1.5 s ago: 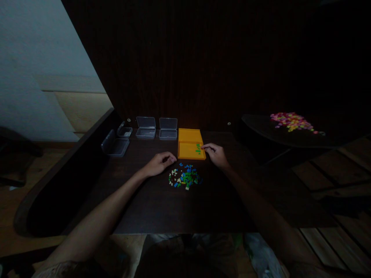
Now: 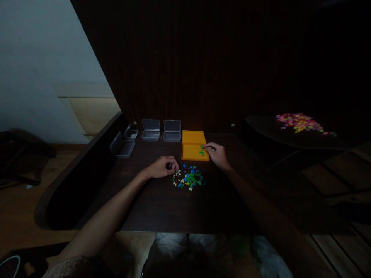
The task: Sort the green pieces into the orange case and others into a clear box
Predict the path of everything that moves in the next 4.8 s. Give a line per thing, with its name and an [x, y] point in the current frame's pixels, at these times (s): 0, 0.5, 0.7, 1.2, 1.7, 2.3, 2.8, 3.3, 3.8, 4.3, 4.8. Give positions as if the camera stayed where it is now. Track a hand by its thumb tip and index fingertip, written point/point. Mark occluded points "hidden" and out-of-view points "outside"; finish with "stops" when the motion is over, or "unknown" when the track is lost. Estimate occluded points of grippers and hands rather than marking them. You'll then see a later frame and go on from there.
tiny green piece: hidden hidden hidden hidden hidden hidden [180, 166] [199, 148] stops
left hand: [176, 171]/[178, 171] [176, 170]/[178, 170] [176, 171]/[178, 170] [170, 174]/[171, 171] [170, 173]/[174, 170] [172, 179]/[174, 177] [173, 180]/[175, 177] [173, 180]/[177, 179] [173, 180]/[175, 179] stops
right hand: [206, 146]/[202, 148] [205, 149]/[201, 151] [192, 160]/[188, 161] [181, 172]/[178, 172] [179, 171]/[178, 172] [178, 171]/[179, 170] [181, 164]/[180, 165] [201, 147]/[199, 149] [205, 151]/[204, 153] [201, 149]/[200, 151] [201, 145]/[197, 146]

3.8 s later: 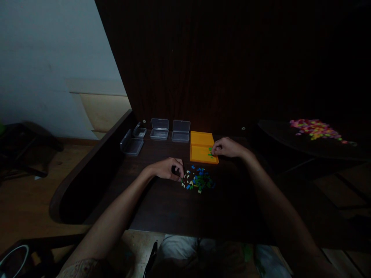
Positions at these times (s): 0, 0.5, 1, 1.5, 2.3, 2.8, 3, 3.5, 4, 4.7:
tiny green piece: hidden hidden hidden hidden hidden hidden [182, 175] [185, 174] [208, 149] [208, 149]
tiny green piece: hidden hidden hidden hidden hidden hidden hidden hidden [181, 179] [184, 171]
left hand: [181, 182]/[183, 180] [181, 181]/[183, 179] [181, 180]/[183, 177] [181, 179]/[181, 173] [180, 180]/[182, 177] [179, 181]/[180, 177] [180, 183]/[180, 178] [181, 184]/[180, 179] [180, 182]/[181, 180] [184, 173]/[184, 172]
right hand: [214, 153]/[213, 156] [210, 151]/[208, 153] [211, 147]/[206, 148] [188, 180]/[185, 183] [187, 179]/[184, 182] [186, 178]/[184, 180] [185, 178]/[183, 179] [189, 175]/[188, 178] [211, 147]/[209, 150] [211, 148]/[208, 150]

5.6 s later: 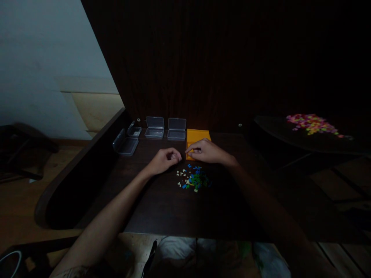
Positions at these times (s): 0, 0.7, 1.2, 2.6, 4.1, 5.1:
tiny green piece: [179, 161] [180, 155] [182, 156] [205, 147] stops
left hand: [180, 160]/[180, 160] [182, 155]/[180, 153] [182, 156]/[181, 155] [183, 163]/[184, 163] [182, 164]/[183, 166] [184, 166]/[186, 166]
right hand: [191, 154]/[185, 154] [181, 157]/[181, 157] [183, 156]/[182, 158] [207, 146]/[205, 148] [210, 147]/[207, 148] [201, 157]/[198, 158]

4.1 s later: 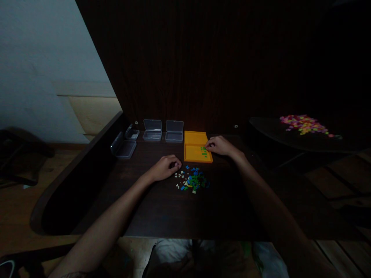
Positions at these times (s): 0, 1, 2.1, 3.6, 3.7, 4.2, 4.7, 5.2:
small green block: hidden hidden hidden [191, 169] [191, 168] [209, 154] [207, 157] [206, 158]
left hand: [180, 166]/[181, 168] [182, 168]/[184, 168] [186, 172]/[190, 169] [190, 169]/[189, 173] [190, 168]/[189, 173] [189, 171]/[190, 169] stops
right hand: [208, 148]/[204, 149] [198, 159]/[196, 160] [195, 178]/[192, 177] [192, 173]/[190, 168] [191, 173]/[189, 168] [209, 154]/[208, 153] [207, 158]/[205, 158] [211, 158]/[206, 160]

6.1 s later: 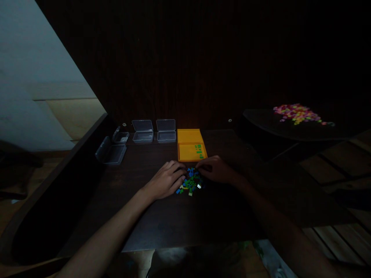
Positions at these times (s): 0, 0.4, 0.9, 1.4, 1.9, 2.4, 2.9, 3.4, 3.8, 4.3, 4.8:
small green piece: hidden hidden hidden [188, 172] [185, 168] [185, 169] [186, 169] [187, 168] [191, 162] [200, 154] [199, 155]
left hand: [185, 178]/[189, 175] [188, 184]/[191, 182] [186, 181]/[188, 181] [187, 175]/[188, 176] [185, 170]/[185, 171] [186, 169]/[185, 173] [187, 169]/[185, 171] [188, 171]/[187, 169] [189, 173]/[188, 166] [185, 171]/[185, 164] [184, 170]/[186, 163]
right hand: [200, 170]/[195, 170] [196, 178]/[193, 180] [195, 178]/[192, 180] [189, 171]/[188, 173] [188, 169]/[185, 169] [188, 171]/[183, 168] [188, 171]/[185, 170] [190, 170]/[186, 169] [194, 162]/[190, 163] [201, 153]/[200, 153] [199, 154]/[198, 153]

